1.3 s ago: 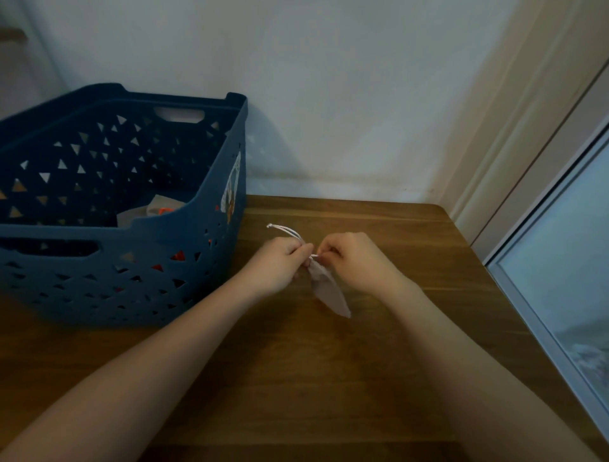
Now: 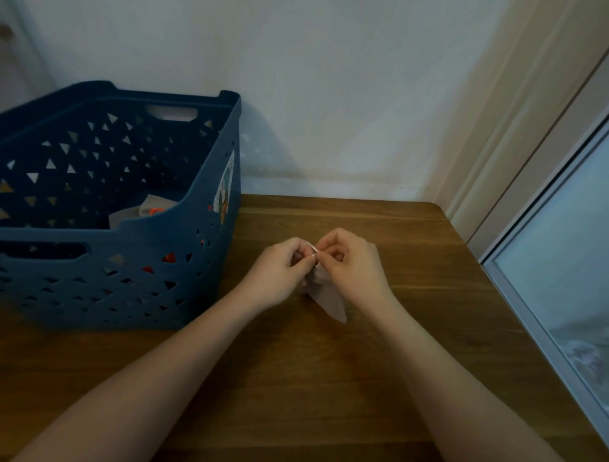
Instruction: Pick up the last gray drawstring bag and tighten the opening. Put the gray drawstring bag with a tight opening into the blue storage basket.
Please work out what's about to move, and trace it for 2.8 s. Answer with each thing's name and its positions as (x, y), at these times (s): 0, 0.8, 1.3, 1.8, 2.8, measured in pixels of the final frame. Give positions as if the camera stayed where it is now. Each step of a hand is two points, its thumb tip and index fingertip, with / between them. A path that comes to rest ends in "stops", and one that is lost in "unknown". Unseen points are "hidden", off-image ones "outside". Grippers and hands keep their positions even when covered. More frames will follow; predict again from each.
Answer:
small gray drawstring bag: (325, 291) (315, 278) (315, 272) (315, 275) (143, 190)
left hand: (318, 254)/(321, 257) (318, 248)/(320, 240) (303, 253)/(300, 264) (304, 242)/(305, 256) (102, 127)/(109, 150)
right hand: (316, 250)/(313, 245) (318, 242)/(310, 248) (328, 249)/(326, 237) (328, 240)/(321, 240) (163, 148)/(137, 137)

